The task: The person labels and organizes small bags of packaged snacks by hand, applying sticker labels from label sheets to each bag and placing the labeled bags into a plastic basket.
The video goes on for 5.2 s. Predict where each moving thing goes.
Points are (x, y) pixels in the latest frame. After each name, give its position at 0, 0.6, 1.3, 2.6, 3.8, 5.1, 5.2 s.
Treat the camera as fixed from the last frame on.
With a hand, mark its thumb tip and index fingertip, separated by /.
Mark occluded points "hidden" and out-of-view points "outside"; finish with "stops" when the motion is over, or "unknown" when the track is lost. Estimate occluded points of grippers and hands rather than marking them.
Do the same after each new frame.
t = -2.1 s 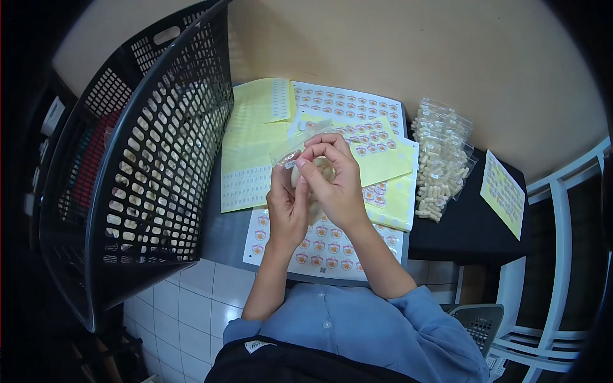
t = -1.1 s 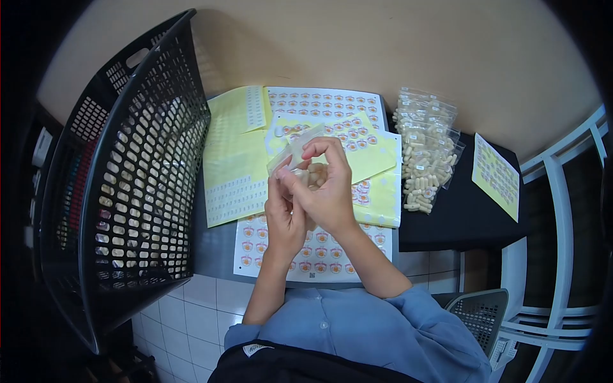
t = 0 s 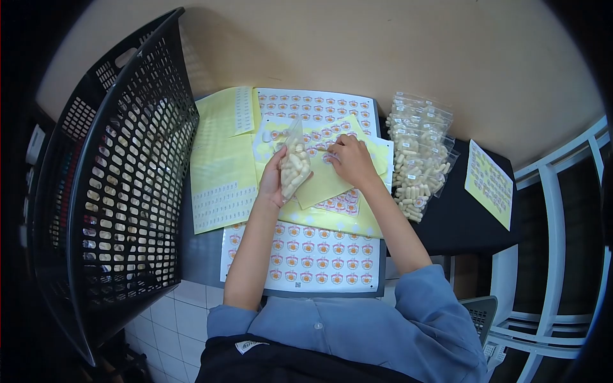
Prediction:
clear bag of white snack sticks: (294, 165) (293, 164) (308, 164) (324, 182) (434, 188) (439, 191) (439, 191)
round pink and orange sticker: (329, 157) (329, 159) (344, 145) (335, 207) (440, 191) hidden hidden
small white label: hidden hidden (284, 140) (314, 158) hidden hidden hidden
left hand: (285, 147)/(299, 144) (282, 147)/(296, 145) (288, 145)/(297, 138) (336, 212)/(324, 166) (384, 193)/(374, 166) (251, 277)/(250, 259) (216, 304)/(207, 284)
right hand: (334, 159)/(332, 151) (335, 158)/(332, 159) (349, 144)/(354, 143) (340, 194)/(366, 161) (440, 198)/(441, 192) (472, 156)/(468, 148) (452, 123)/(446, 114)

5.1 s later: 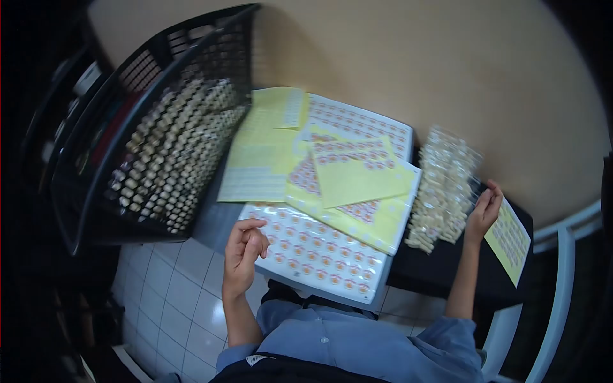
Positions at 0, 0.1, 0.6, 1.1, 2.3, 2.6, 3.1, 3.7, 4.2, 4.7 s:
clear bag of white snack sticks: hidden hidden (113, 177) (192, 167) (270, 208) (312, 229) (329, 211) (307, 221) (289, 209) (289, 205)
left hand: (257, 238)/(262, 222) (216, 252)/(216, 233) (124, 283)/(106, 267) (124, 293)/(120, 288) (171, 317)/(175, 273) (270, 270)/(251, 212) (332, 225)/(324, 201) (294, 205)/(284, 185) (271, 195)/(259, 162) (271, 191)/(244, 152)
right hand: (488, 189)/(487, 182) (471, 149)/(467, 140) (85, 90)/(78, 92) (181, 153)/(180, 136) unknown

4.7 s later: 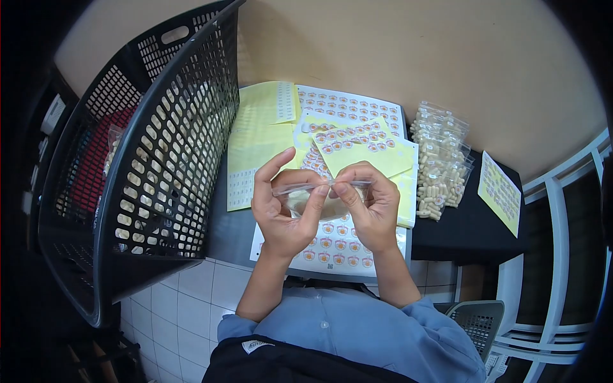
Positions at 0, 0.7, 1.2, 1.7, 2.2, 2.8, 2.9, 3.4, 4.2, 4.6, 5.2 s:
clear bag of white snack sticks: (321, 199) (349, 198) (355, 191) (325, 191) (279, 199) (260, 268) (264, 263) (247, 236) (260, 218) stops
left hand: (324, 187)/(290, 150) (344, 185)/(297, 144) (335, 181)/(274, 138) (321, 180)/(274, 142) (282, 186)/(229, 148) (259, 261)/(254, 241) (253, 253)/(253, 243) (229, 207)/(238, 197) (230, 204)/(233, 198) stops
right hand: (334, 188)/(338, 183) (375, 180)/(374, 176) (385, 173)/(384, 170) (340, 177)/(344, 178) (296, 180)/(299, 184) (266, 253)/(264, 246) (273, 224)/(265, 208) (273, 179)/(274, 155) (273, 171)/(273, 162) (273, 177)/(272, 162) (273, 175)/(273, 168)

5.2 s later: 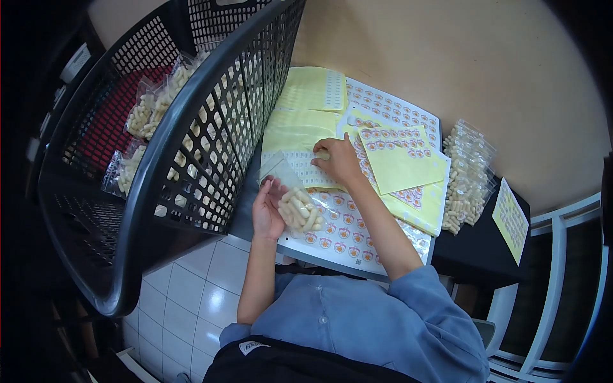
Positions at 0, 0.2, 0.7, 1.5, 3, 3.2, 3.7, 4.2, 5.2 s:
clear bag of white snack sticks: (295, 201) (302, 199) (334, 172) (363, 163) (372, 194) (371, 194) (377, 194) (406, 166) (403, 174)
round pink and orange sticker: hidden hidden hidden hidden (418, 148) (419, 148) (417, 148) (416, 155) (413, 182)
small white label: (317, 156) (317, 157) (316, 158) (338, 160) (352, 165) (350, 165) (352, 163) hidden hidden
left hand: (265, 183)/(270, 177) (266, 182)/(275, 176) (298, 158)/(319, 141) (337, 165)/(349, 144) (344, 168)/(354, 163) (338, 169)/(352, 162) (345, 159)/(364, 158) (383, 148)/(382, 132) (401, 190)/(396, 161)
right hand: (317, 160)/(318, 153) (318, 155)/(319, 152) (326, 159)/(329, 154) (347, 160)/(353, 159) (419, 150)/(421, 151) (420, 150)/(420, 151) (420, 147)/(419, 150) (412, 181)/(442, 150) (422, 181)/(426, 179)

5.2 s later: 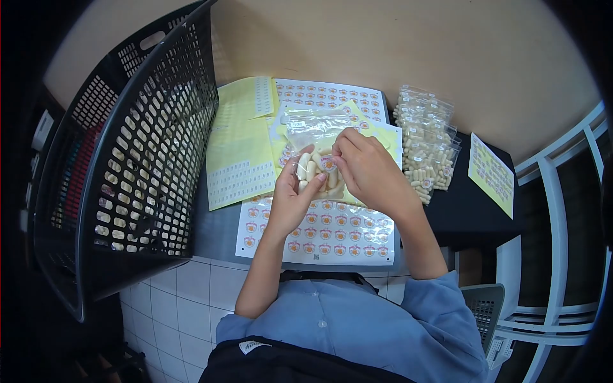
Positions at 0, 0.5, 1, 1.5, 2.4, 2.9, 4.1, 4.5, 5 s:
clear bag of white snack sticks: (319, 159) (319, 157) (336, 160) (344, 157) (480, 181) (454, 183) stops
round pink and orange sticker: (329, 164) (326, 165) (337, 170) (341, 168) (469, 187) (445, 186) stops
small white label: hidden hidden (313, 130) (315, 126) (475, 158) (444, 161) hidden hidden hidden
left hand: (323, 176)/(314, 147) (326, 173)/(316, 149) (338, 177)/(332, 151) (339, 166)/(336, 149) (440, 215)/(439, 200) (434, 220)/(426, 205) (410, 236)/(412, 215) (217, 320)/(219, 297) (156, 353)/(140, 340)
right hand: (339, 160)/(343, 156) (333, 167)/(340, 159) (345, 160)/(376, 122) (351, 172)/(386, 130) (467, 196)/(472, 189) (447, 198)/(454, 191) (459, 182)/(458, 181) (411, 113)/(419, 127) (76, 145)/(69, 144)

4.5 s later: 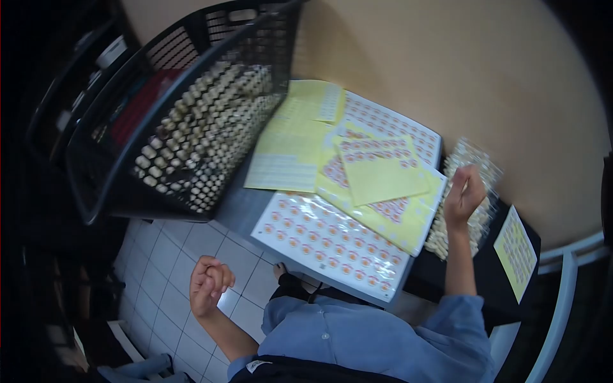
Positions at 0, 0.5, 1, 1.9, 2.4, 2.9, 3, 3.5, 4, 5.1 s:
clear bag of white snack sticks: hidden (171, 149) (224, 147) (159, 81) (273, 55) (387, 228) (389, 228) (384, 228) (362, 219) (380, 222)
left hand: (209, 280)/(220, 262) (139, 286)/(130, 269) (135, 299)/(136, 293) (161, 296)/(158, 272) (192, 272)/(219, 224) (399, 219)/(402, 199) (398, 210)/(401, 197) (396, 204)/(396, 197) (369, 202)/(363, 187) (393, 209)/(388, 179)
right hand: (456, 165)/(459, 181) (145, 81)/(138, 78) (222, 142)/(225, 121) (162, 68)/(161, 64) (245, 104)/(201, 100) (421, 279)/(408, 272) (433, 268)/(425, 263) (419, 209)/(436, 184) (385, 205)/(389, 196) (402, 212)/(406, 204)

